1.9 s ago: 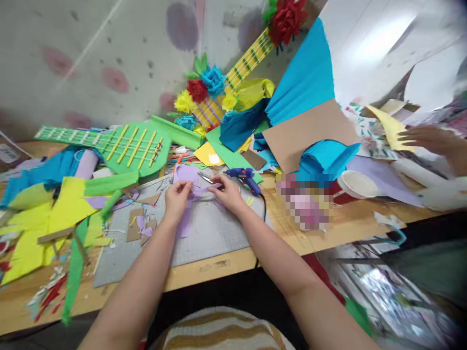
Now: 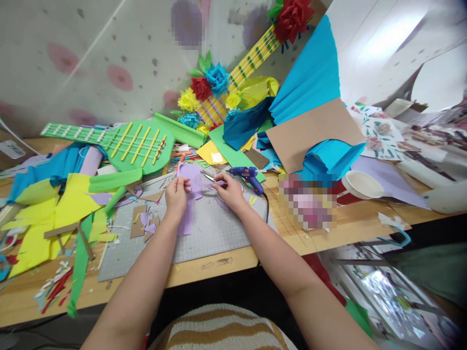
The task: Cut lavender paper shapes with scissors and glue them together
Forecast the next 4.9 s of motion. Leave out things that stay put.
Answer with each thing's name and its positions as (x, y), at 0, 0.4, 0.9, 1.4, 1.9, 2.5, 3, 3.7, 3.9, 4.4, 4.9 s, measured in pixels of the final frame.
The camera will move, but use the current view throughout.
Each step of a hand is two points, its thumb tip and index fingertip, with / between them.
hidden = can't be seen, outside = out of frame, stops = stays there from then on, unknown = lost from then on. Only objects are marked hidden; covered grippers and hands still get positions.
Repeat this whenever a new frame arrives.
white-handled scissors: (212, 179) (212, 179) (212, 179) (212, 179) (212, 179) (212, 179) (212, 179) (215, 183) (215, 179) (215, 183) (212, 188)
left hand: (182, 176)/(189, 180) (196, 181)/(196, 183) (198, 182)/(197, 187) (197, 181)/(200, 184) (194, 178)/(199, 182) (200, 182)/(194, 180) (198, 184)/(192, 180) (194, 184)/(190, 177) (194, 185)/(189, 178) stops
right hand: (213, 185)/(214, 182) (210, 188)/(211, 184) (212, 184)/(212, 182) (214, 181)/(215, 178) (214, 180)/(218, 178) (216, 177)/(218, 177) (217, 182)/(217, 179) (220, 190)/(221, 184) (217, 186)/(220, 178) (215, 192)/(217, 184) (210, 199)/(215, 189)

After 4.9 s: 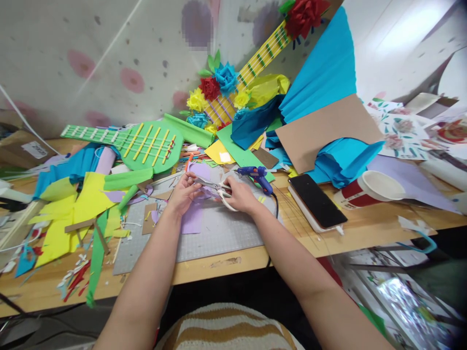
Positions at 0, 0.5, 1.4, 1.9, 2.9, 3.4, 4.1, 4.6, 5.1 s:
white-handled scissors: (220, 188) (219, 188) (219, 188) (222, 186) (234, 174) (235, 171) (223, 185) (221, 191) (222, 191)
curved lavender-covered cardboard strip: (207, 192) (206, 192) (206, 192) (208, 190) (209, 191) (211, 190) (202, 170) (203, 172) (208, 174)
left hand: (202, 185)/(195, 177) (203, 186)/(194, 178) (204, 186)/(194, 178) (205, 185)/(195, 178) (199, 178)/(195, 178) (205, 179)/(211, 187) (198, 179)/(197, 175) (197, 183)/(197, 170) (201, 186)/(199, 168)
right hand: (218, 198)/(223, 188) (218, 199)/(224, 189) (218, 198)/(224, 190) (223, 194)/(230, 189) (224, 178)/(233, 179) (223, 182)/(233, 177) (224, 197)/(229, 192) (219, 206)/(228, 197) (220, 206)/(229, 197)

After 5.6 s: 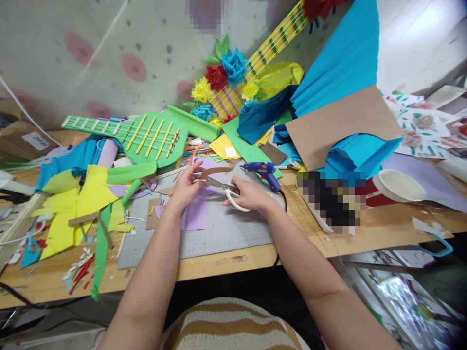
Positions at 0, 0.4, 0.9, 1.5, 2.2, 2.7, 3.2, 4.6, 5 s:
white-handled scissors: (225, 188) (226, 188) (226, 188) (225, 189) (225, 189) (224, 188) (224, 189) (241, 171) (235, 169)
curved lavender-covered cardboard strip: (214, 170) (215, 170) (214, 172) (214, 171) (218, 173) (217, 173) (217, 172) (216, 179) (213, 189)
left hand: (205, 183)/(205, 161) (205, 184)/(203, 161) (205, 182)/(199, 161) (205, 183)/(198, 164) (210, 184)/(198, 169) (209, 183)/(196, 172) (208, 184)/(196, 174) (208, 186)/(208, 178) (214, 182)/(214, 185)
right hand: (224, 203)/(231, 190) (224, 202)/(231, 191) (223, 202)/(232, 192) (222, 202)/(230, 193) (222, 206)/(231, 194) (220, 203)/(230, 193) (221, 204)/(230, 194) (227, 181)/(237, 176) (228, 187)/(230, 181)

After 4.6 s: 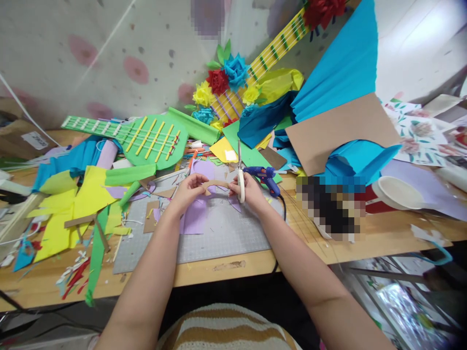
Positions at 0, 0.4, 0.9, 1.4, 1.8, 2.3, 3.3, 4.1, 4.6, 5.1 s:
white-handled scissors: (241, 175) (235, 173) (236, 173) (236, 172) (221, 191) stops
curved lavender-covered cardboard strip: (216, 183) (212, 193) (216, 183) (217, 197) (198, 167) stops
left hand: (208, 190)/(208, 181) (213, 186)/(214, 189) (216, 187)/(212, 185) (218, 192)/(213, 181) (199, 175)/(190, 170) (202, 181)/(192, 170) (202, 183)/(195, 169) (201, 183)/(194, 169) (203, 184)/(197, 169) (207, 185)/(201, 171)
right hand: (226, 185)/(237, 180) (227, 191)/(230, 185) (227, 183)/(234, 181) (229, 185)/(237, 177) (221, 207)/(229, 197) stops

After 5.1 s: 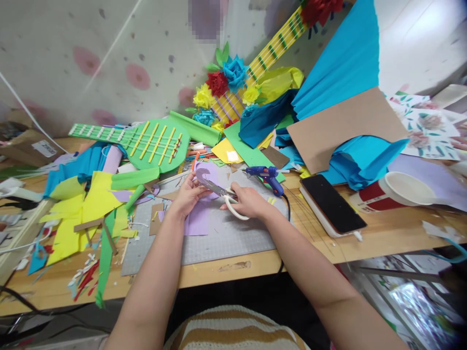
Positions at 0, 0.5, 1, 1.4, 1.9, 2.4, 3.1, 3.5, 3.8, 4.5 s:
left hand: (209, 187)/(203, 172) (208, 186)/(203, 172) (211, 183)/(204, 176) (210, 184)/(203, 176) (215, 183)/(209, 180) (212, 181)/(207, 178) (211, 183)/(205, 181) (211, 183)/(205, 182) (211, 182)/(206, 180) (211, 180)/(208, 178)

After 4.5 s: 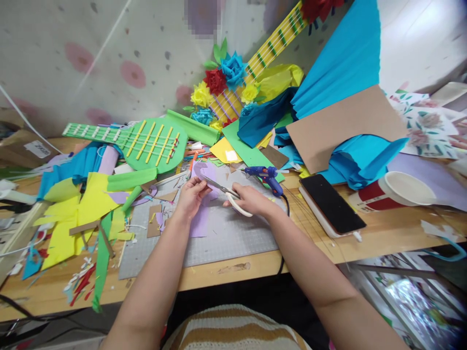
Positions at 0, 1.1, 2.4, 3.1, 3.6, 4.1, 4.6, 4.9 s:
curved lavender-covered cardboard strip: (198, 169) (197, 171) (205, 174) (206, 174) (204, 173) (201, 172) (203, 186) (205, 178)

